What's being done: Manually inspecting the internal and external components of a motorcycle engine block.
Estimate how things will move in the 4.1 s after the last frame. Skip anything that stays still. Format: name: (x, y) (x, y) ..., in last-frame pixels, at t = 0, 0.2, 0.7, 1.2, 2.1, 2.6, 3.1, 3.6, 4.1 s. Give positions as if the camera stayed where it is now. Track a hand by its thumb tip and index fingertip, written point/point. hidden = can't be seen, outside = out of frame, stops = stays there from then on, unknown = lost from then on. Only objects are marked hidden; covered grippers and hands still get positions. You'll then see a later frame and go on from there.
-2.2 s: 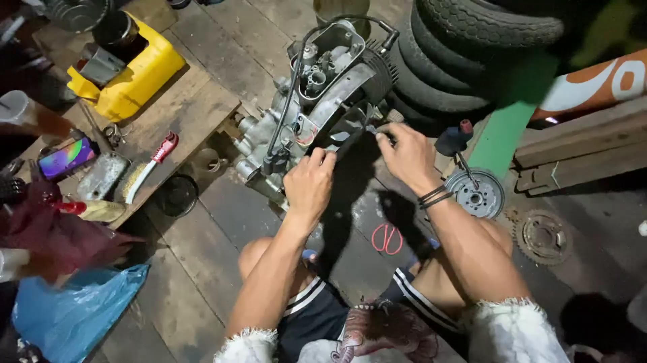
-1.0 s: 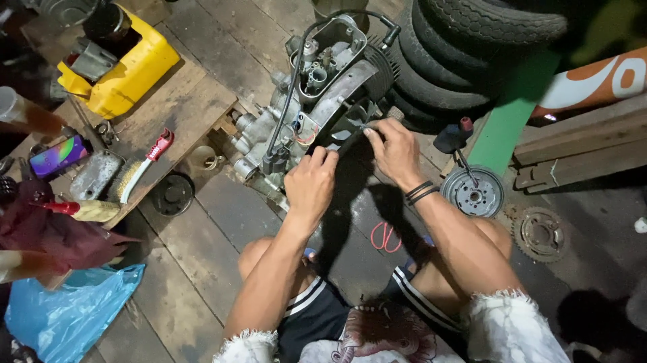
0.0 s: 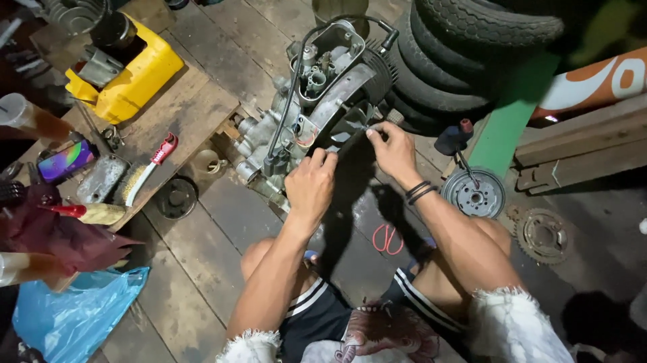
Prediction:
small metal tool: (369, 130) (369, 128) (368, 128) (367, 127) (375, 128) (368, 131) (385, 122) (382, 124) (372, 132)
left hand: (327, 157)/(331, 158) (328, 157)/(331, 159) (328, 157)/(332, 158) (328, 156)/(332, 158) (328, 156)/(333, 156) (330, 158)/(333, 158) (329, 155)/(334, 150) (327, 147)/(330, 139) (340, 160)/(336, 142)
right hand: (371, 135)/(372, 133) (373, 134)/(372, 132) (370, 136)/(370, 132) (369, 135)/(368, 134) (379, 132)/(377, 134) (370, 136)/(370, 137) (388, 130)/(387, 126) (386, 134)/(389, 124) (374, 139)/(374, 131)

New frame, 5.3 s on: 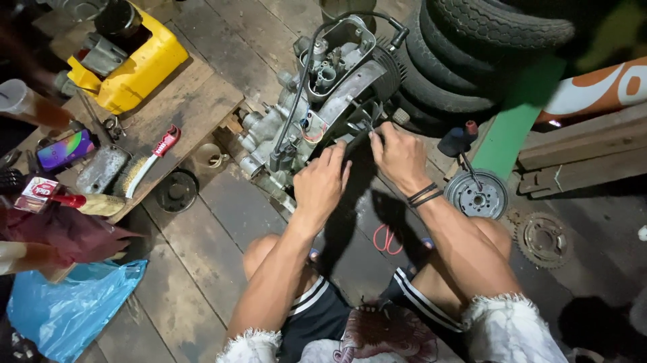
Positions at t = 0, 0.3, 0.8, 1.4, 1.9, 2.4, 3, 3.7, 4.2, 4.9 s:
small metal tool: (370, 127) (370, 127) (370, 124) (372, 128) (368, 120) (368, 118) (368, 122) (386, 142) (383, 141) (380, 140)
right hand: (374, 136)/(379, 135) (374, 137)/(384, 138) (373, 136)/(382, 135) (377, 136)/(383, 138) (373, 128)/(380, 132) (371, 128)/(381, 132) (372, 132)/(379, 136) (391, 148)/(398, 147) (394, 152)/(401, 152) (384, 148)/(391, 143)

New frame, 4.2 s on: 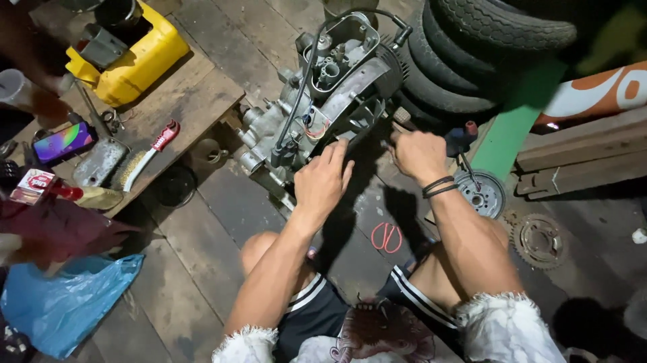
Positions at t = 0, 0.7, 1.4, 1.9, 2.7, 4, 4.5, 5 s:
small metal tool: (386, 138) (383, 136) (375, 137) (383, 137) (398, 129) (373, 137) (371, 147) (368, 150)
left hand: (351, 163)/(344, 138) (353, 167)/(342, 138) (356, 168)/(343, 138) (355, 169)/(343, 138) (343, 165)/(336, 137) (336, 164)/(330, 157) (333, 159)/(342, 165) (335, 157)/(344, 163)
right hand: (397, 148)/(403, 149) (386, 144)/(393, 139) (378, 144)/(382, 141) (390, 142)/(396, 143) (402, 136)/(407, 135) (375, 144)/(378, 138) (371, 150)/(374, 144) (368, 150)/(373, 154)

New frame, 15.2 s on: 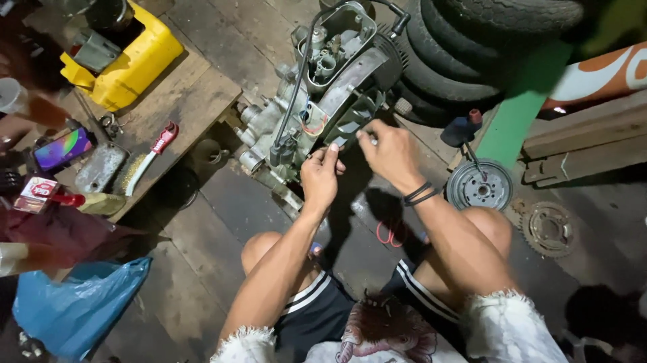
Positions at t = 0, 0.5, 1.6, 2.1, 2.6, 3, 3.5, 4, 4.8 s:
finned metal flywheel fan: (355, 120) (351, 118) (351, 119) (347, 123) (343, 122) (343, 122) (344, 120) (339, 129) (346, 125)
small metal tool: (370, 137) (399, 119) (404, 125) (405, 122) (413, 116) (422, 117) (425, 116) (416, 120) (377, 132)
left hand: (333, 148)/(342, 153) (330, 146)/(341, 160) (330, 143)/(338, 152) (323, 159)/(334, 163) (338, 170)/(344, 186) (344, 170)/(340, 171) (336, 161)/(333, 155) (388, 196)/(383, 176) (326, 153)/(337, 154)
right hand: (364, 137)/(368, 135) (396, 124)/(399, 120) (400, 134)/(403, 122) (403, 130)/(407, 114) (412, 124)/(416, 108) (419, 125)/(424, 109) (422, 127)/(426, 111) (418, 133)/(421, 117) (383, 140)/(383, 133)

